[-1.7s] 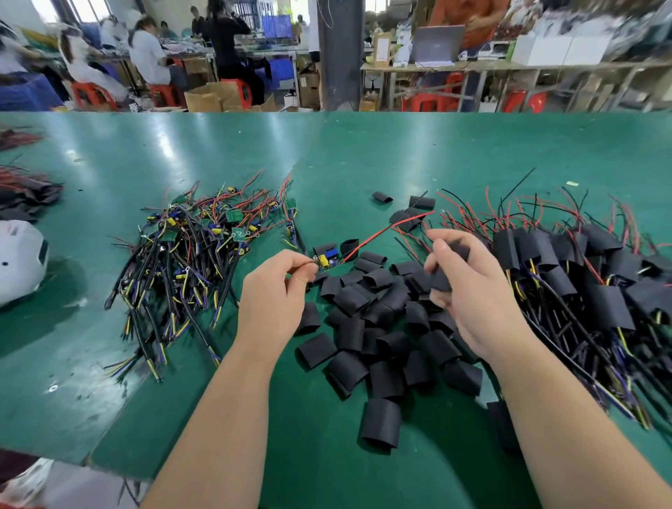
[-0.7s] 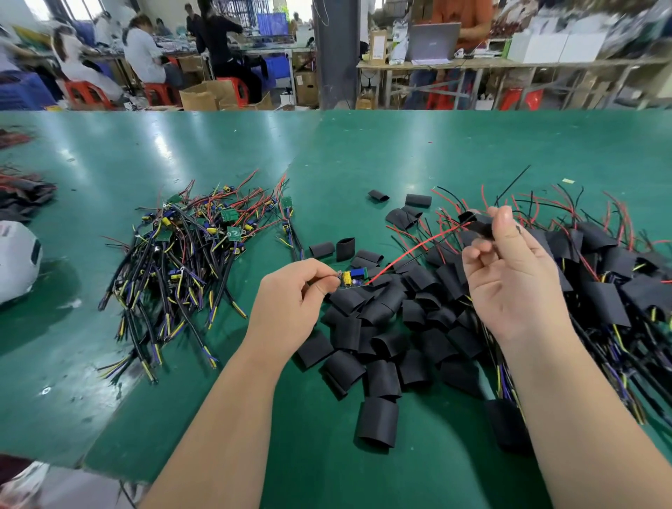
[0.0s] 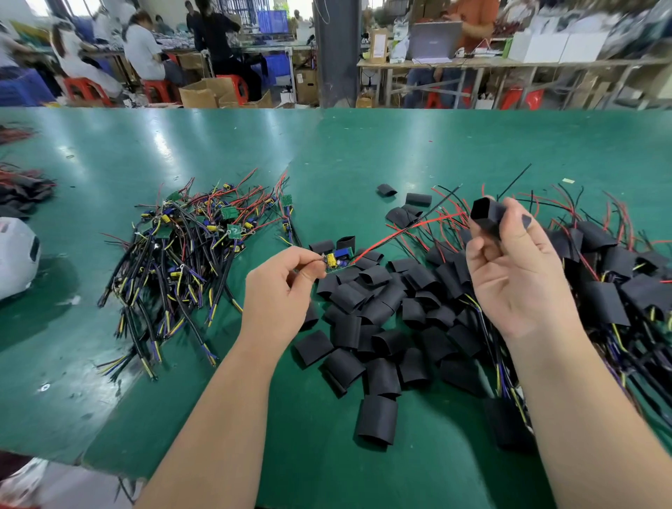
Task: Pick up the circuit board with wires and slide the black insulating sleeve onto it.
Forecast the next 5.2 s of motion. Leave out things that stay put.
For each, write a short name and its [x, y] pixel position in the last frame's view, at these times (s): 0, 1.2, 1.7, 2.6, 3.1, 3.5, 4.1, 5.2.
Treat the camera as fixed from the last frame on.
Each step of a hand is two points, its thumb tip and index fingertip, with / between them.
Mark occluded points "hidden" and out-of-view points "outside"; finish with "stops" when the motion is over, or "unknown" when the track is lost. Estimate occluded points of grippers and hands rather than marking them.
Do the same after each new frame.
circuit board with wires: [338, 258] [356, 277] [368, 274] [377, 273] [374, 278] [502, 194] [499, 245] hidden
black insulating sleeve: [496, 215] [472, 234] [402, 262] [386, 272] [378, 276] [503, 192] [499, 245] hidden
circuit board with wires: [286, 211] [286, 211] [286, 211] [286, 211] [286, 211] [286, 211] [286, 211] [446, 230]
left hand: [317, 261]/[328, 265] [335, 277]/[343, 283] [350, 277]/[356, 286] [360, 276]/[363, 277] [353, 282]/[335, 266] [303, 255]/[308, 269] [318, 272]/[296, 272] [315, 267]/[324, 263]
right hand: [511, 211]/[506, 203] [463, 234]/[472, 198] [398, 267]/[400, 252] [397, 251]/[385, 264] [368, 277]/[377, 246] [502, 187]/[501, 181] [502, 258]/[477, 237] [445, 235]/[431, 213]

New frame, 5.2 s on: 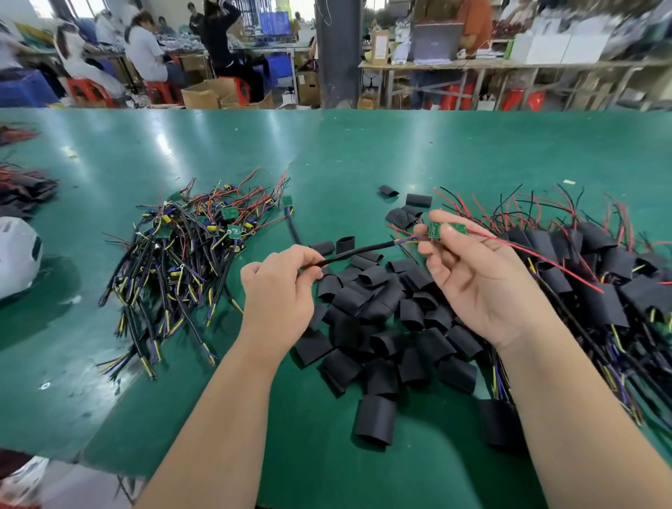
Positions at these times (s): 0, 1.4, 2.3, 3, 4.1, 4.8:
circuit board with wires: [445, 231] [363, 264] [326, 240] [308, 235] [313, 230] [310, 237]
small bunch of black sleeves: [403, 216] [403, 216] [403, 216] [403, 216] [367, 190] hidden
left hand: [314, 267]/[323, 263] [334, 265]/[337, 268] [294, 250]/[299, 253] [275, 247]/[282, 251] [284, 241]/[288, 242] [285, 246]/[289, 248]
right hand: [443, 235]/[430, 213] [441, 375]/[454, 365] [368, 402]/[370, 365] [335, 266]/[352, 254] [355, 186]/[360, 174] [348, 298]/[347, 281]

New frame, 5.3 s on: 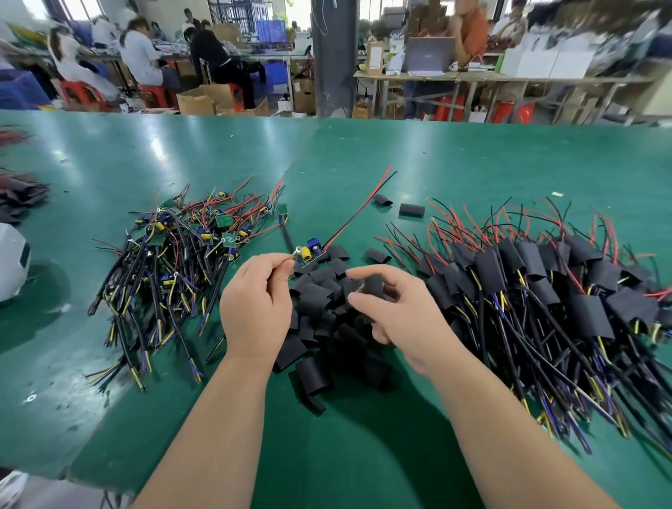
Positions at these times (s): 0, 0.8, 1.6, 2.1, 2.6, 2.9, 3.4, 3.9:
circuit board with wires: [309, 250] [340, 271] [333, 267] [344, 266] [342, 271] [338, 271] [352, 270] [354, 271]
black insulating sleeve: [373, 289] [495, 220] [487, 218] [384, 257] [380, 266] [373, 267] stops
left hand: [282, 259]/[286, 263] [313, 273]/[323, 271] [305, 266]/[316, 266] [316, 267]/[325, 268] [315, 264]/[323, 267] [307, 263]/[315, 269] [325, 271]/[330, 272] [324, 273]/[332, 268]
right hand: [350, 296]/[343, 276] [505, 203]/[510, 225] [519, 199]/[470, 185] [369, 260]/[376, 244] [366, 261]/[373, 263] [354, 275]/[365, 263] [361, 259]/[365, 263] [359, 268]/[361, 259]

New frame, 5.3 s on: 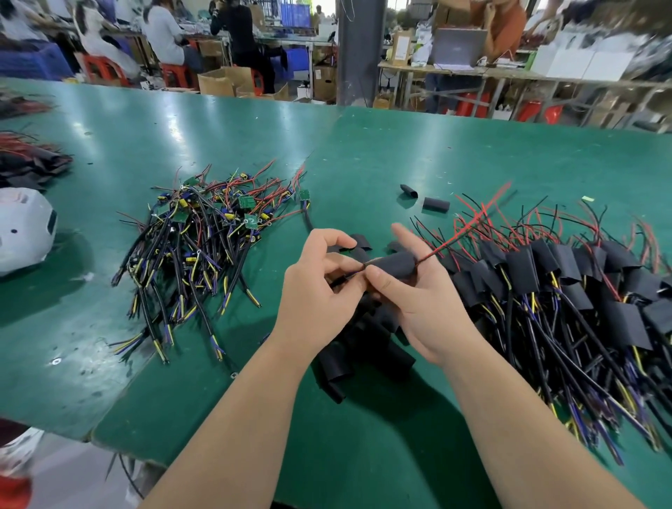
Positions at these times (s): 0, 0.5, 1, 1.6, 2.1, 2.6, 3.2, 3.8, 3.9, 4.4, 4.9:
circuit board with wires: [388, 268] [527, 205] [530, 253] hidden hidden hidden hidden hidden hidden hidden hidden
black insulating sleeve: [392, 267] [527, 203] [530, 253] hidden hidden hidden hidden hidden hidden hidden hidden
circuit board with wires: [252, 220] [252, 220] [262, 221] [469, 231] [393, 266] [375, 261] [323, 244] [327, 241] stops
black insulating sleeve: hidden hidden hidden hidden hidden hidden [405, 290] [413, 268] [428, 258] [453, 252] [398, 296]
left hand: [365, 273]/[352, 247] [267, 267]/[267, 249] [254, 276]/[245, 243] [339, 262]/[373, 224] [371, 265]/[379, 251] [343, 265]/[346, 266] [294, 248]/[300, 255] [296, 248]/[304, 255] stops
right hand: [369, 271]/[389, 230] [538, 195]/[564, 172] [516, 260]/[515, 239] [431, 239]/[440, 210] [390, 254]/[382, 266] [392, 264]/[394, 257] [388, 294]/[405, 268] [396, 277]/[422, 259] [410, 266]/[435, 245] [437, 253]/[448, 253] [387, 295]/[394, 286]

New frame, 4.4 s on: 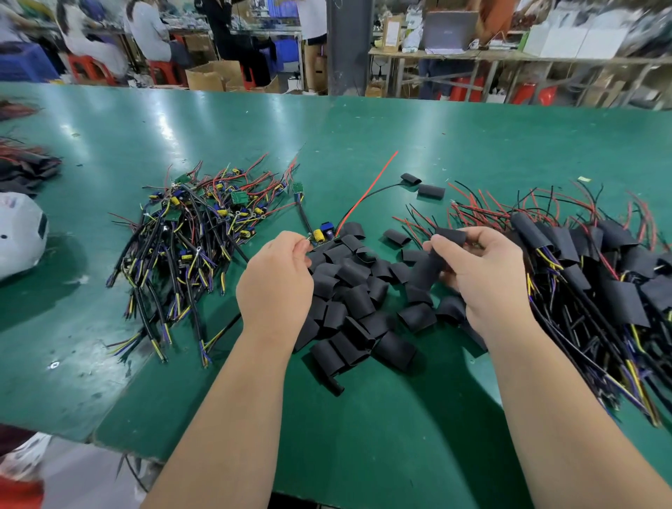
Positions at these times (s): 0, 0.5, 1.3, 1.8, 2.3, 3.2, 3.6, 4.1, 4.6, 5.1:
circuit board with wires: [322, 232] [323, 231] [324, 232] [322, 231] [318, 230] [272, 203] [277, 207] [289, 211] [335, 236] [334, 235]
black insulating sleeve: hidden hidden hidden hidden hidden [370, 316] [371, 292] [384, 278] [459, 215] [458, 222]
black insulating sleeve: [448, 238] [395, 285] hidden hidden hidden hidden hidden hidden hidden hidden
left hand: [294, 238]/[302, 245] [294, 238]/[303, 246] [293, 239]/[302, 248] [294, 238]/[303, 247] [289, 237]/[298, 245] [240, 221]/[255, 225] [246, 221]/[261, 226] [259, 222]/[272, 226] [303, 238]/[315, 245] [303, 237]/[315, 243]
right hand: [433, 239]/[443, 239] [384, 284]/[391, 275] [364, 298]/[391, 281] [339, 299]/[357, 263] [408, 313]/[423, 296] [348, 341]/[347, 299] [356, 312]/[356, 280] [362, 294]/[362, 264] [473, 211]/[441, 213] [472, 213]/[440, 220]

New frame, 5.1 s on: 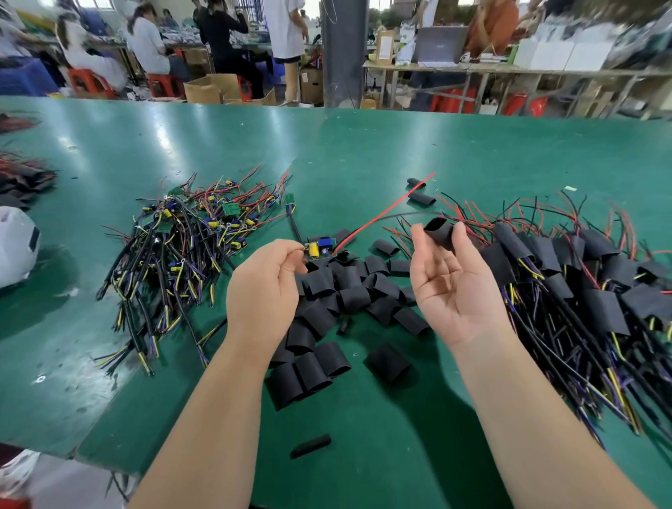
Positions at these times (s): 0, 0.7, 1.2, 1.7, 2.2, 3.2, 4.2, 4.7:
circuit board with wires: [320, 247] [337, 264] [341, 268] [351, 262] [349, 259] [363, 270] [364, 264] [417, 225]
black insulating sleeve: [441, 233] [458, 224] [432, 231] [381, 258] [378, 258] [365, 269] [367, 263] [419, 224]
left hand: [289, 249]/[302, 254] [303, 261]/[315, 263] [309, 262]/[320, 264] [326, 261]/[335, 269] [325, 261]/[332, 272] [333, 269]/[340, 271] [346, 267]/[344, 261] [325, 252]/[338, 258]
right hand: [454, 225]/[424, 231] [473, 215]/[440, 222] [428, 229]/[437, 220] [383, 270]/[384, 245] [378, 270]/[380, 244] [355, 282]/[360, 260] [368, 266]/[375, 251] [417, 227]/[438, 215]

